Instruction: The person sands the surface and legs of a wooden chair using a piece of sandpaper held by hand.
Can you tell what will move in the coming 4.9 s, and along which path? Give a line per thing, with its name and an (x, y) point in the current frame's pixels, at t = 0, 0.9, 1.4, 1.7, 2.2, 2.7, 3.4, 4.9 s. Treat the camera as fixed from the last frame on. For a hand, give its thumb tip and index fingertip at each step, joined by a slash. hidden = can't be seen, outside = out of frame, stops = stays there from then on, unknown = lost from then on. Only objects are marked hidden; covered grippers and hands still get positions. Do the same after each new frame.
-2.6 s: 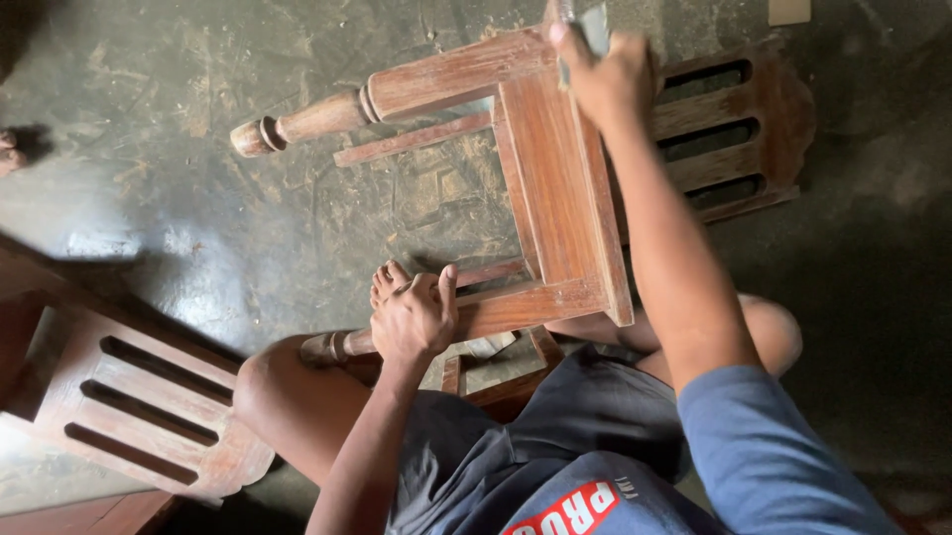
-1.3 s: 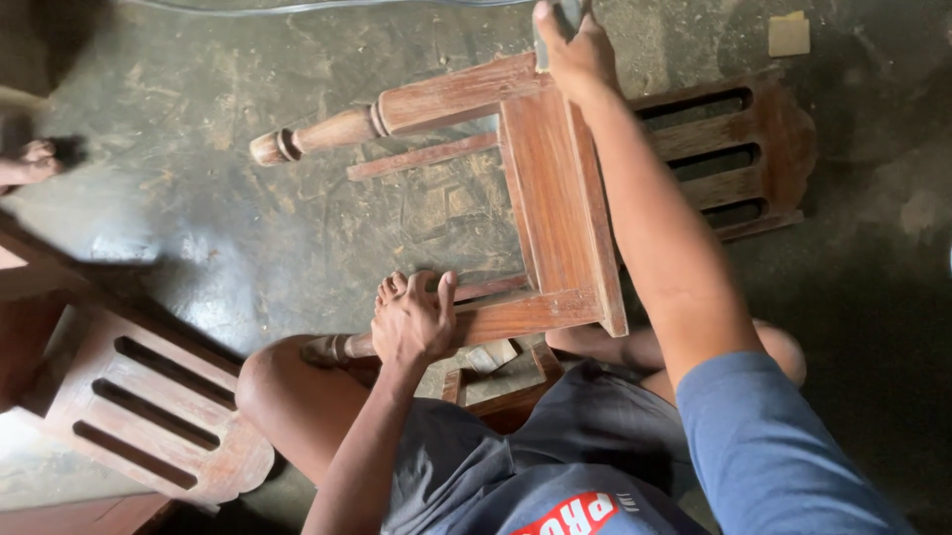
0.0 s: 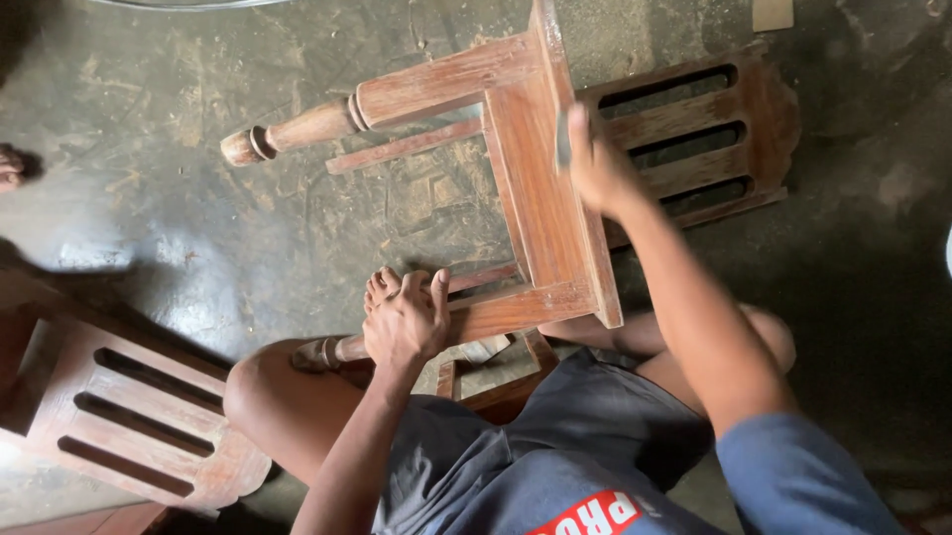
wooden chair with turned legs: (538, 186) (535, 177) (531, 171) (535, 172) (531, 168) (535, 171) (537, 179) (541, 164)
folded gray sandpaper: (565, 140) (572, 174) (589, 240) (557, 107) (579, 222) (530, 16) (550, 106) (599, 281)
right hand: (560, 102)/(556, 143) (583, 195)/(594, 183) (585, 202)/(589, 204) (566, 73)/(561, 142) (586, 196)/(590, 236) outside/(538, 50) (544, 70)/(556, 122) (599, 247)/(596, 257)

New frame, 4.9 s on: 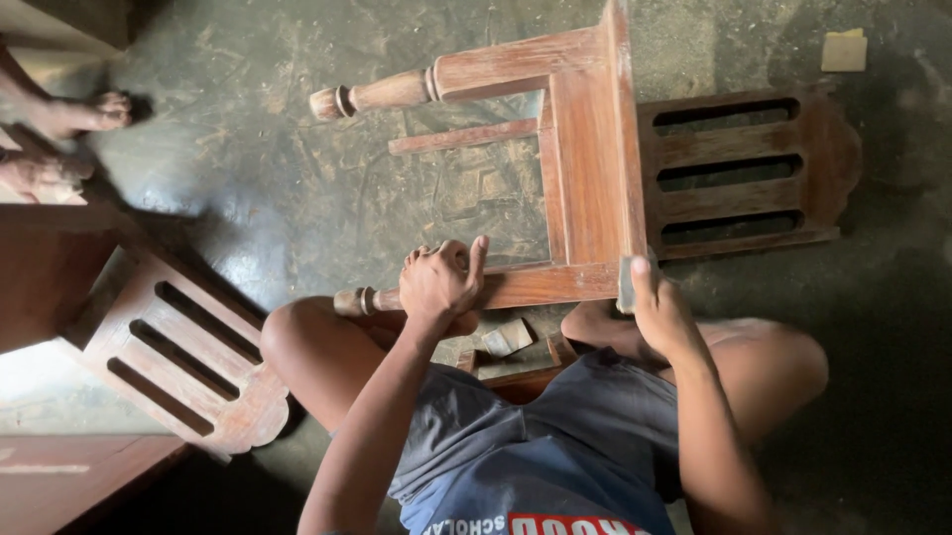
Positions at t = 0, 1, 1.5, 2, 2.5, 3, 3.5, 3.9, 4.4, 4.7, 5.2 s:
wooden chair with turned legs: (589, 169) (583, 178) (587, 179) (585, 186) (592, 181) (586, 182) (594, 190) (607, 192) (601, 190) (618, 184) (655, 180)
folded gray sandpaper: (629, 284) (621, 219) (607, 107) (617, 199) (615, 104) (622, 228) (612, 81) (641, 146) (641, 166) (677, 159) (583, 174)
left hand: (484, 244)/(467, 264) (482, 249)/(469, 267) (482, 252)/(467, 267) (487, 256)/(473, 270) (487, 250)/(469, 266) (487, 254)/(468, 275) (482, 254)/(466, 271) (499, 254)/(482, 274) (498, 253)/(481, 274) (512, 255)/(496, 276) (579, 195)/(581, 193)
right hand: (634, 248)/(630, 264) (625, 190)/(618, 234) (616, 71)/(615, 120) (630, 151)/(629, 185) (617, 59)/(623, 108) (628, 195)/(624, 217) (627, 49)/(612, 80) (649, 125)/(648, 173) (646, 151)/(671, 136) (674, 150)/(679, 142) (569, 168)/(589, 207)

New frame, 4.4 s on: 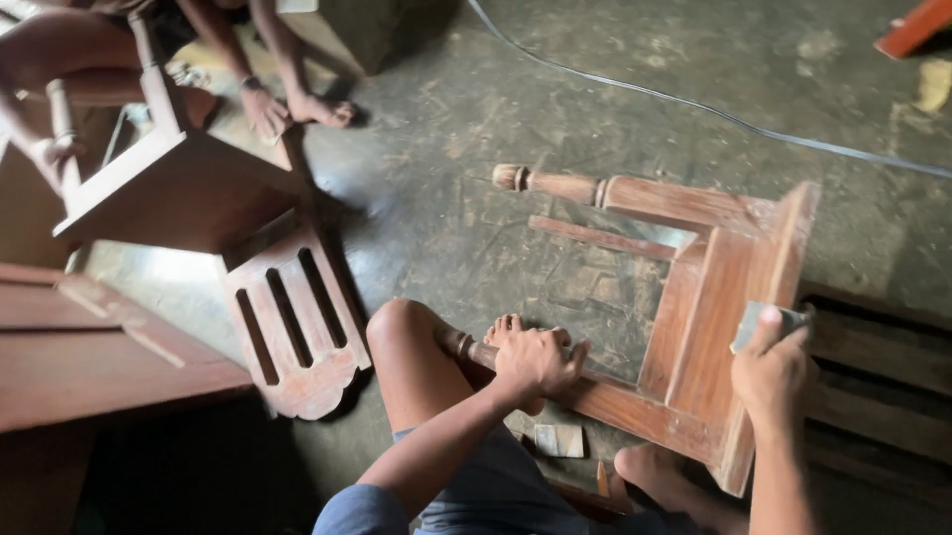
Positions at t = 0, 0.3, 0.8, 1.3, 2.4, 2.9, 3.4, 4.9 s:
wooden chair with turned legs: (714, 330) (733, 332) (775, 345) (740, 349) (735, 355) (729, 360) (728, 357) (739, 345)
folded gray sandpaper: (763, 325) (806, 335) (703, 309) (724, 224) (755, 208) (764, 215) (747, 211) (673, 202)
left hand: (589, 342)/(564, 354) (600, 351)/(576, 362) (692, 325)/(693, 324) (694, 251)/(732, 213) (769, 278)/(771, 220) (784, 290)/(783, 233) (747, 271)/(754, 221) (653, 240)/(686, 213)
right hand: (775, 313)/(808, 310) (807, 325)/(815, 320) (693, 298)/(698, 341) (800, 262)/(807, 297) (863, 260)/(827, 283) (841, 258)/(813, 280) (835, 260)/(804, 276) (809, 255)/(810, 277)

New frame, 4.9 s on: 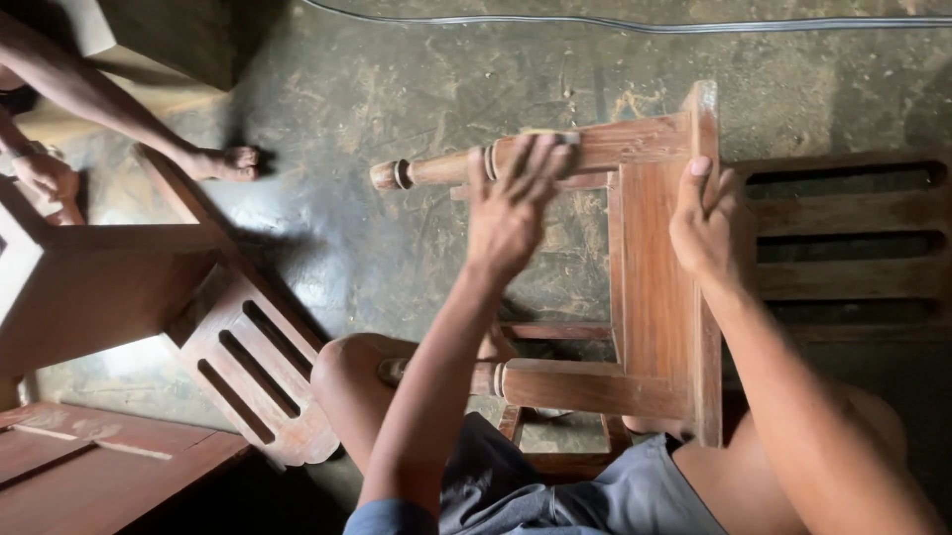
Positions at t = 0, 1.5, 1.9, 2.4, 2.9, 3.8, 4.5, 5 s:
wooden chair with turned legs: (657, 270) (673, 279) stops
folded gray sandpaper: (550, 143) (451, 170) (449, 169) (427, 189) (430, 173) (430, 151) (435, 146) (444, 146)
left hand: (545, 190)/(567, 150) (484, 193)/(466, 150) (479, 186)/(461, 142) (455, 216)/(446, 183) (440, 198)/(426, 157) (423, 175)/(430, 157) (421, 159)/(431, 155) (424, 152)/(432, 158)
right hand: (687, 166)/(705, 178) (705, 165)/(721, 187) (715, 162)/(738, 188) (726, 157)/(731, 203) (718, 154)/(735, 190) (720, 164)/(735, 191) stops

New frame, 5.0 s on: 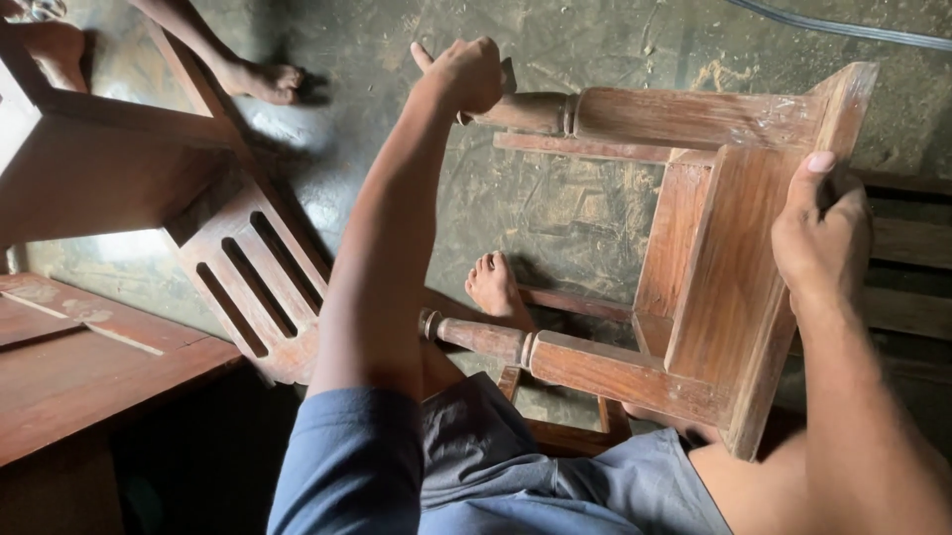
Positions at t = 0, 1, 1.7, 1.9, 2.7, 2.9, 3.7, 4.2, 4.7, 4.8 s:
wooden chair with turned legs: (729, 265) (733, 272) (737, 261) (736, 251) stops
folded gray sandpaper: (504, 74) (504, 74) (502, 68) (498, 67) (511, 68) (501, 61) (479, 105) (447, 123) (464, 97) (471, 100)
left hand: (482, 77)/(487, 86) (492, 72)/(486, 110) (479, 75)/(481, 76) (473, 81)/(490, 46) (494, 80)/(495, 77) (478, 84)/(496, 78) (487, 136)/(470, 103) (465, 118)/(461, 115) (467, 116)/(474, 124) (478, 112)/(477, 118)
right hand: (825, 151)/(817, 194) (833, 163)/(826, 184) (834, 153)/(836, 178) (829, 145)/(825, 178) (841, 137)/(847, 165) (842, 137)/(829, 170) (841, 135)/(831, 167) (837, 137)/(827, 175) stops

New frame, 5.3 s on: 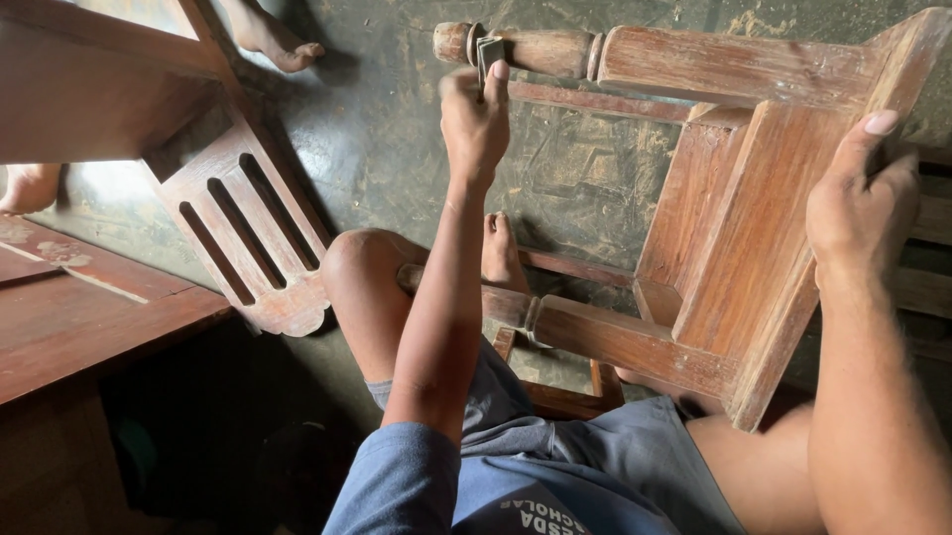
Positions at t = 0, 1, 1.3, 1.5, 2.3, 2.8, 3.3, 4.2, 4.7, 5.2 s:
folded gray sandpaper: (491, 58) (477, 38) (487, 31) (486, 33) (480, 38) (477, 41) (479, 44) (486, 93) (479, 77) (483, 72)
left hand: (500, 66)/(493, 98) (466, 48)/(477, 16) (471, 38)/(486, 26) (463, 42)/(464, 30) (453, 54)/(465, 44) (470, 57)/(464, 15) (474, 60)/(463, 28) (485, 96)/(463, 69) (486, 91)/(480, 65) (477, 67)/(466, 62)
right hand: (883, 115)/(861, 146) (886, 115)/(885, 135) (841, 125)/(849, 164) (838, 132)/(847, 170) (830, 139)/(838, 169) (830, 137)/(833, 168) (836, 139)/(840, 167) (842, 137)/(844, 170) stops

